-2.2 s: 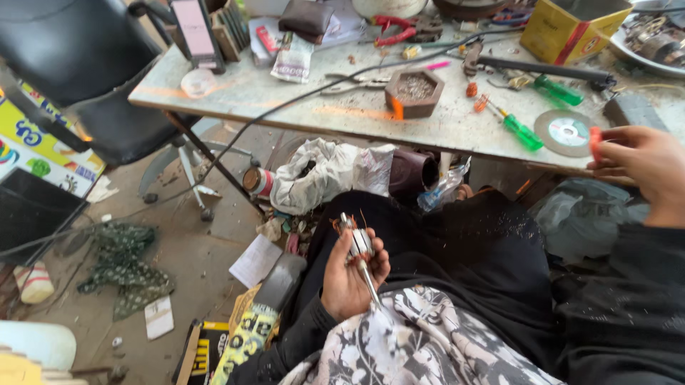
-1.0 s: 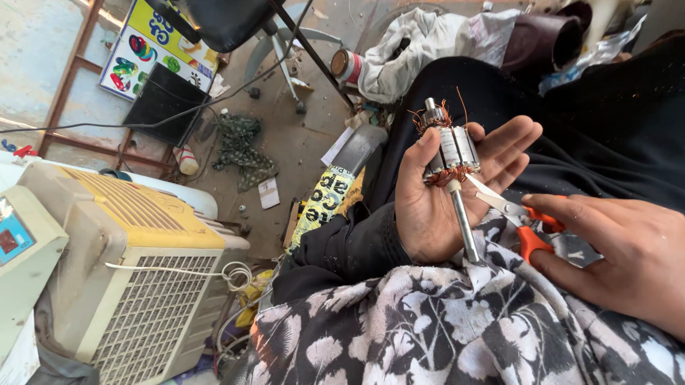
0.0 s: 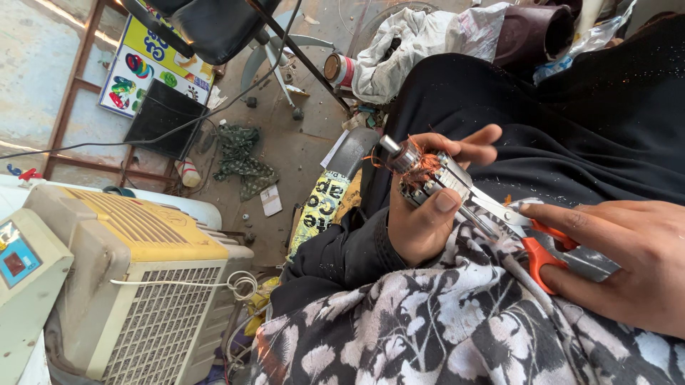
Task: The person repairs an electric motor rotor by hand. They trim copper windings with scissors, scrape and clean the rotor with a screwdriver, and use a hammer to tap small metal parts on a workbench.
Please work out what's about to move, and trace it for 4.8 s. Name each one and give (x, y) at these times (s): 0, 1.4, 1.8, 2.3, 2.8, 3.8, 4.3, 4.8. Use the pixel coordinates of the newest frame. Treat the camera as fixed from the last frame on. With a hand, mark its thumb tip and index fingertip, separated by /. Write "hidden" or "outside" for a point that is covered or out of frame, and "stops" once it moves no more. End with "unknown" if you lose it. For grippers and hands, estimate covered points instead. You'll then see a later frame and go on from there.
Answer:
copper-wound motor rotor: (433, 180) (483, 199) (482, 194) (488, 195) (490, 203) (481, 179) (480, 180) (480, 186)
orange-handled scissors: (524, 229) (580, 241) (567, 223) (575, 221) (583, 232) (546, 219) (539, 219) (536, 217)
left hand: (451, 194)/(453, 151) (513, 254)/(496, 174) (509, 232)/(492, 158) (509, 230)/(502, 160) (508, 241)/(503, 159) (507, 206)/(487, 140) (501, 202)/(489, 145) (502, 206)/(494, 156)
right hand: (536, 271)/(519, 202) (604, 287)/(585, 211) (581, 273)/(568, 202) (591, 272)/(580, 200) (608, 283)/(590, 214) (547, 263)/(551, 211) (540, 268)/(545, 206) (544, 262)/(537, 210)

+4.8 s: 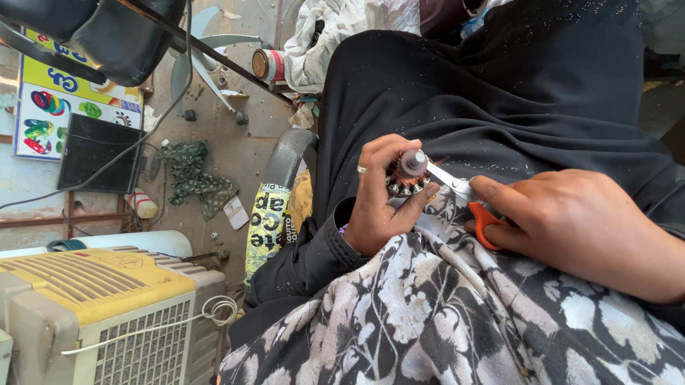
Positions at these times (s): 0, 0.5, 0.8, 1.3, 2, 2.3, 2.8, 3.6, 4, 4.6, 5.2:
copper-wound motor rotor: (408, 173) (400, 180) (372, 173) (372, 176) (365, 173) (363, 172) (389, 186) (398, 183) stops
orange-handled scissors: (467, 194) (471, 188) (466, 102) outside outside outside hidden hidden hidden hidden hidden
green-handled screwdriver: hidden hidden hidden outside outside outside (490, 194) (468, 201) (463, 198) (459, 195) (458, 194)
left hand: (434, 189)/(413, 142) (426, 207)/(401, 141) (402, 184)/(387, 141) (401, 192)/(388, 156) (388, 175)/(378, 153) (386, 182)/(374, 156) (420, 215)/(405, 173) (427, 214)/(416, 161) (431, 213)/(414, 164) (428, 211)/(414, 159) (428, 208)/(413, 158)
right hand: (486, 234)/(472, 183) (492, 217)/(482, 163) (506, 123)/(499, 92) outside outside outside (496, 213)/(474, 181) (514, 237)/(474, 196) (507, 228)/(466, 191) stops

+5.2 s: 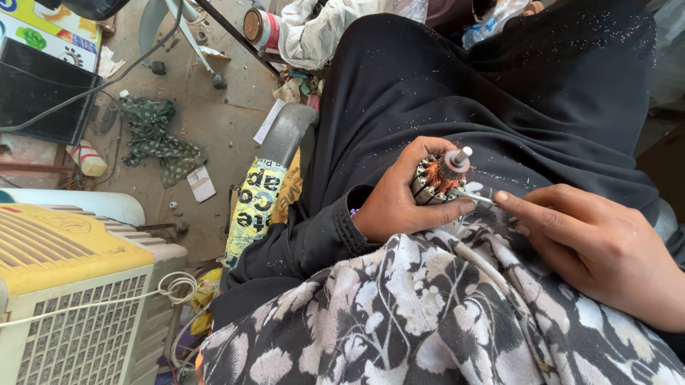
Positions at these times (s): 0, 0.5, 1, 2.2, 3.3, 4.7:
copper-wound motor rotor: (439, 179) (441, 181) (460, 193) (448, 183) (450, 183) (463, 191)
green-handled screwdriver: (488, 200) (490, 203) (479, 200) (495, 208) (498, 211) (511, 220)
left hand: (466, 210)/(459, 158) (470, 207)/(458, 156) (480, 222)/(474, 172) (473, 212)/(471, 166) (472, 214)/(475, 169) (482, 218)/(484, 175)
right hand: (528, 239)/(498, 197) (536, 246)/(499, 199) (520, 242)/(495, 198) (532, 249)/(502, 203) (534, 252)/(509, 209) (546, 264)/(522, 219)

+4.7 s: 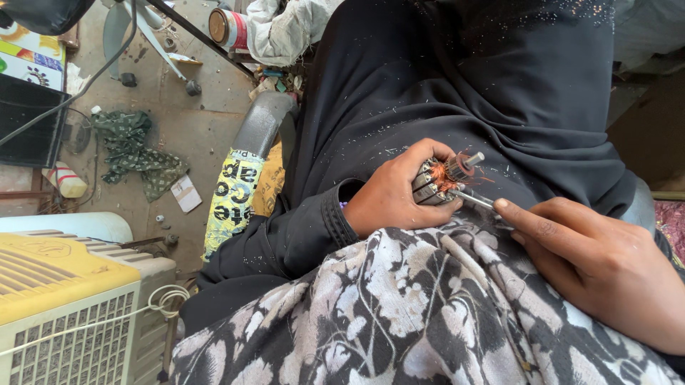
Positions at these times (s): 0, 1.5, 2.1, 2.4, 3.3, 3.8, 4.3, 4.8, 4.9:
copper-wound motor rotor: (438, 181) (432, 176) (431, 179) (431, 180) (434, 177) (432, 175) (434, 177) (405, 80) (404, 73)
green-handled screwdriver: (488, 205) (490, 202) (485, 202) (486, 204) (481, 197) (486, 194) (499, 204) (449, 111) (379, 35)
left hand: (458, 206)/(457, 163) (454, 208)/(460, 163) (452, 212)/(458, 166) (452, 213)/(459, 166) (455, 208)/(456, 161) (457, 200)/(455, 156) (455, 208)/(456, 164) (428, 90)/(410, 54) (427, 82)/(404, 45)
right hand: (525, 247)/(499, 204) (522, 235)/(498, 198) (517, 236)/(494, 199) (520, 240)/(497, 203) (514, 231)/(493, 195) (512, 225)/(494, 190) (506, 225)/(493, 189) (421, 116)/(437, 61) (411, 107)/(411, 60)

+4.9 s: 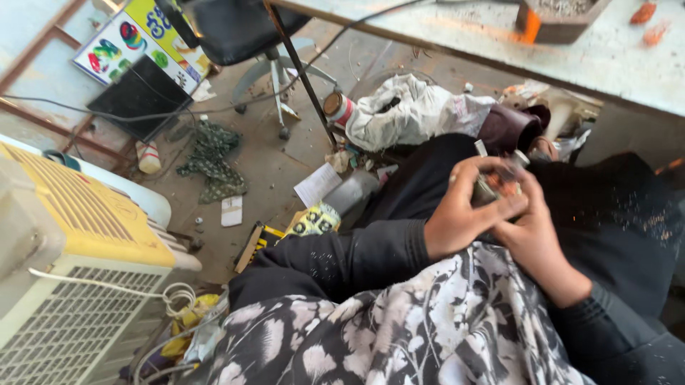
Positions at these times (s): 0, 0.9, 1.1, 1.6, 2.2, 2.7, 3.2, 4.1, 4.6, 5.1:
copper-wound motor rotor: (497, 188) (497, 225) (496, 231) (497, 236) (495, 231) (497, 219) (501, 198) (472, 225) (483, 273) (485, 275)
green-handled screwdriver: (483, 152) (488, 201) (489, 206) (491, 208) (490, 203) (493, 192) (503, 166) (611, 314) (553, 327) (562, 327)
left hand: (520, 206)/(507, 170) outside outside outside outside outside (469, 188)/(480, 146) (444, 220)/(485, 201) (460, 269)/(497, 245) (471, 272)/(501, 254)
right hand: (490, 216)/(503, 179) (489, 242)/(487, 217) (487, 242)/(493, 218) (487, 242)/(495, 224) (488, 241)/(493, 220) (489, 234)/(493, 213) (493, 216)/(498, 184) (595, 338)/(608, 287) (549, 344)/(543, 302) (559, 345)/(553, 303)

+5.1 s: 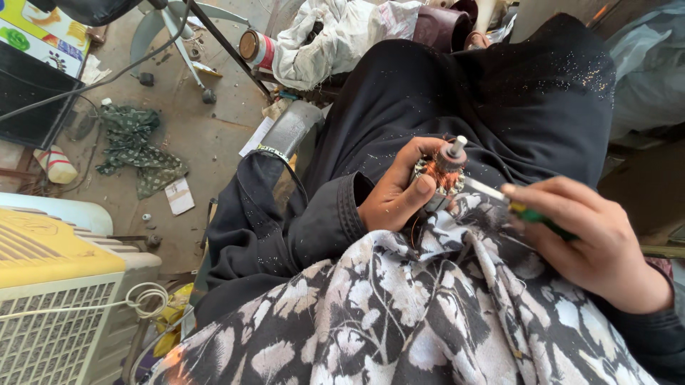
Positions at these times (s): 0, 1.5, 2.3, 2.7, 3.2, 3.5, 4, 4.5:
copper-wound motor rotor: (440, 179) (451, 199) (436, 179) (435, 175) (434, 180) (428, 179) (428, 180) (445, 198)
green-handled screwdriver: (521, 209) (534, 231) (507, 199) (504, 190) (500, 192) (496, 192) (491, 181) (478, 189)
left hand: (425, 179)/(452, 154) (457, 230)/(471, 189) (423, 168)/(452, 159) (421, 151)/(455, 153) (420, 143)/(465, 160) (414, 129)/(474, 171) (424, 132)/(481, 167) (446, 145)/(481, 187)
right hand: (521, 226)/(509, 188) (548, 249)/(524, 213) (501, 219)/(495, 180) (497, 207)/(495, 169) (499, 208)/(489, 172) (495, 209)/(487, 173) (502, 196)/(493, 171) (508, 209)/(488, 180)

